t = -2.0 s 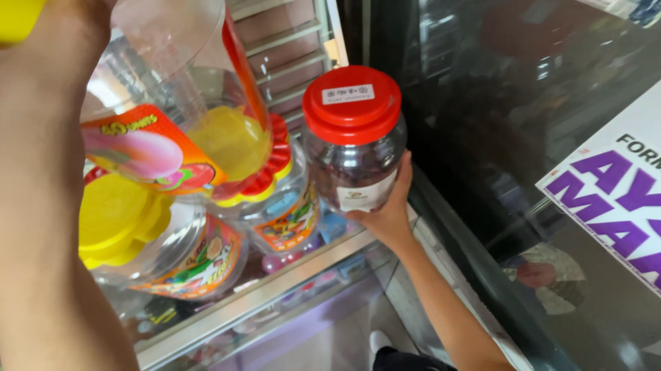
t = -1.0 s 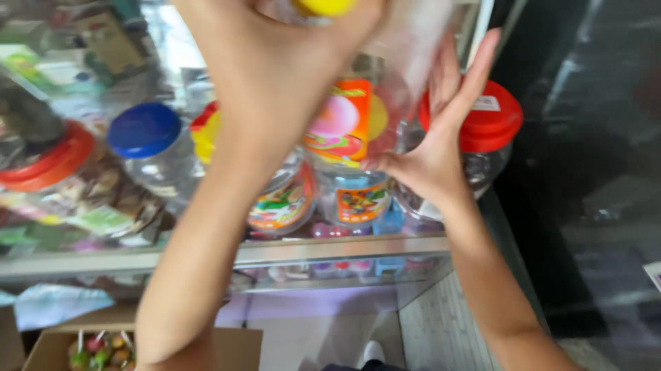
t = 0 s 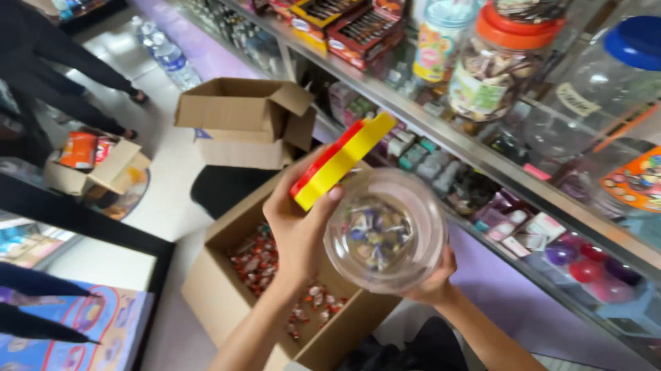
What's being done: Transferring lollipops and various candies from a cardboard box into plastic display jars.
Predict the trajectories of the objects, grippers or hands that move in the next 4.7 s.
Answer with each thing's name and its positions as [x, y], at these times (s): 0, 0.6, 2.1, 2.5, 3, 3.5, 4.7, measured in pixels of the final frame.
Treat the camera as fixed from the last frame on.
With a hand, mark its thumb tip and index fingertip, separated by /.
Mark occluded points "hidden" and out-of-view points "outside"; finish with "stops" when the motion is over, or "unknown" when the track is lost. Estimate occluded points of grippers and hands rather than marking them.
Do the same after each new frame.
clear plastic jar with orange label: [384, 232] [313, 282] [286, 290] [296, 273] [306, 275] [314, 257] [314, 259]
yellow flower-shaped lid: [341, 161] [234, 237] [190, 243] [204, 284] [248, 350] [284, 329] [273, 320]
left hand: [343, 190]/[325, 156] [206, 261]/[221, 244] [170, 249]/[165, 241] [185, 257]/[203, 252] [292, 310]/[298, 283] [315, 285]/[309, 284] [314, 295]/[310, 293]
right hand: [389, 284]/[462, 240] [328, 330]/[359, 272] [287, 333]/[305, 301] [300, 311]/[311, 285] [322, 306]/[329, 278] [370, 227]/[372, 223] [325, 299]/[330, 296]

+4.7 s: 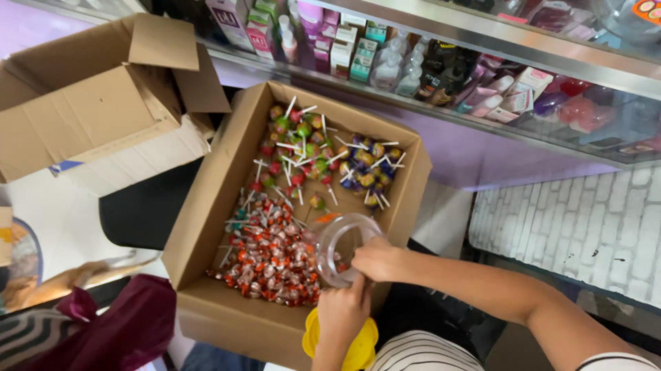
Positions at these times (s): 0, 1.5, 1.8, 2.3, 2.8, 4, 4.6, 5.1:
blue-wrapped lollipop: hidden hidden hidden hidden hidden [378, 161] [366, 250] hidden
right hand: [370, 276]/[373, 270] [372, 271]/[370, 271] [382, 269]/[380, 271] [356, 195]/[357, 195] [375, 244]/[372, 242] [386, 181]/[381, 175] [379, 232]/[381, 232] [363, 276]/[365, 274]

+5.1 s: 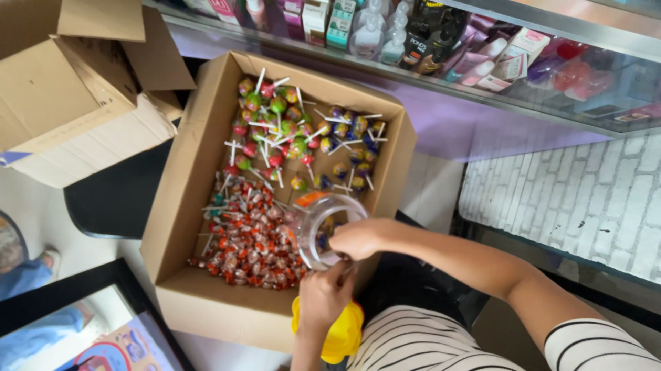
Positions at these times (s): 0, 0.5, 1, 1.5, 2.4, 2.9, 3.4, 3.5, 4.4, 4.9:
right hand: [347, 257]/[350, 255] [363, 162]/[359, 160] [342, 175]/[333, 157] [337, 255]/[327, 249] [319, 244]/[320, 243] [299, 256]/[295, 248] [329, 263]/[322, 260] [342, 256]/[337, 256] [357, 161]/[357, 162] [349, 239]/[343, 237]

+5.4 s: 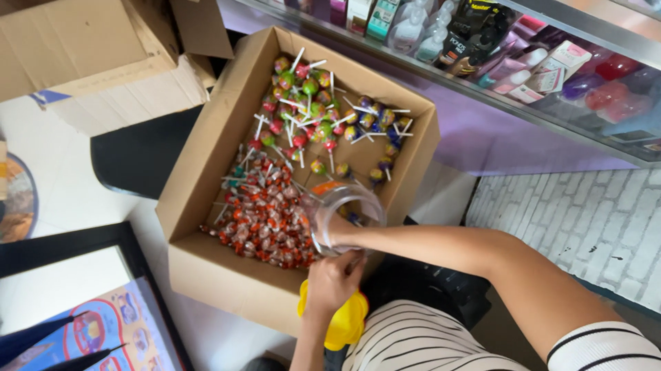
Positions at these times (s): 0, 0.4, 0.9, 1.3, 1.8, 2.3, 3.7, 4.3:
clear plastic jar with orange label: [345, 217] [343, 219] [344, 220] [335, 222] [329, 208] [337, 204] [348, 170] [340, 181]
yellow flower-shaped lid: [335, 313] [336, 313] [258, 235] [264, 232] [258, 218] stops
left hand: [363, 261]/[361, 257] [358, 262]/[360, 255] [224, 202]/[223, 200] [261, 201]/[242, 193] [327, 217]/[283, 209] [317, 215]/[294, 205] [328, 178]/[302, 169] [315, 208]/[306, 202]
right hand: [313, 233]/[311, 228] [312, 233]/[312, 228] [308, 238]/[313, 233] [353, 229]/[345, 232] [372, 138]/[369, 137] [372, 133]/[355, 129] [345, 201]/[340, 198] [321, 206]/[324, 204]

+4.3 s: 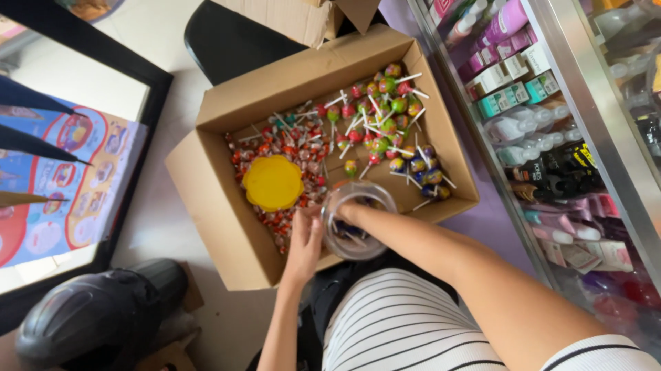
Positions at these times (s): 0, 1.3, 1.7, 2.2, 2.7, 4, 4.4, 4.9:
purple and yellow lollipop: hidden hidden hidden hidden hidden [462, 191] [484, 191] [446, 193]
left hand: [321, 222]/[317, 209] [315, 208]/[322, 194] [313, 208]/[321, 195] [315, 203]/[319, 183] [313, 204]/[318, 185] [360, 216]/[365, 206] [361, 221]/[364, 214] [343, 231]/[355, 222]
right hand: [321, 213]/[325, 213] [323, 218]/[325, 209] [328, 220]/[329, 212] [325, 222]/[325, 216] [336, 239]/[337, 234] [466, 171]/[456, 165] [490, 172]/[482, 168] [465, 180]/[467, 174]

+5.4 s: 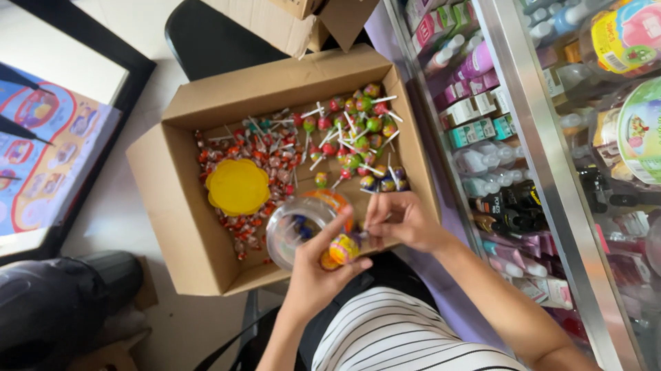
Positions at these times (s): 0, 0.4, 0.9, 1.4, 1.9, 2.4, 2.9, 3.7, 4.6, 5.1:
clear plastic jar with orange label: [308, 229] [308, 229] [308, 229] [302, 223] [306, 222] [306, 226] [305, 232] [290, 230] [298, 228] [301, 229]
purple and yellow lollipop: [345, 247] [278, 274] [243, 268] [252, 216] [259, 208] [256, 211] [277, 230] [257, 224] [272, 219] [278, 217]
orange-wrapped lollipop: [329, 260] [273, 289] [238, 286] [238, 224] [247, 216] [246, 219] [255, 230] [238, 229] [253, 224] [259, 223]
blue-wrapped lollipop: hidden hidden [382, 175] [290, 224] hidden hidden hidden hidden hidden hidden
blue-wrapped lollipop: hidden hidden hidden hidden hidden hidden [374, 186] [338, 194] hidden hidden
left hand: [365, 260]/[349, 217] [306, 272]/[296, 266] [266, 263]/[250, 267] [268, 224]/[264, 200] [273, 225]/[276, 195] [273, 226]/[276, 197] [273, 239]/[274, 205] [261, 232]/[248, 225] [272, 232]/[261, 222] [276, 231]/[267, 221]
right hand: [374, 230]/[383, 226] [379, 192]/[375, 188] [380, 190]/[378, 188] [305, 236]/[300, 231] [283, 224]/[286, 223] [287, 224]/[292, 222] [366, 193]/[360, 193] [332, 205]/[337, 191] [288, 251]/[294, 252] [289, 248]/[295, 248]

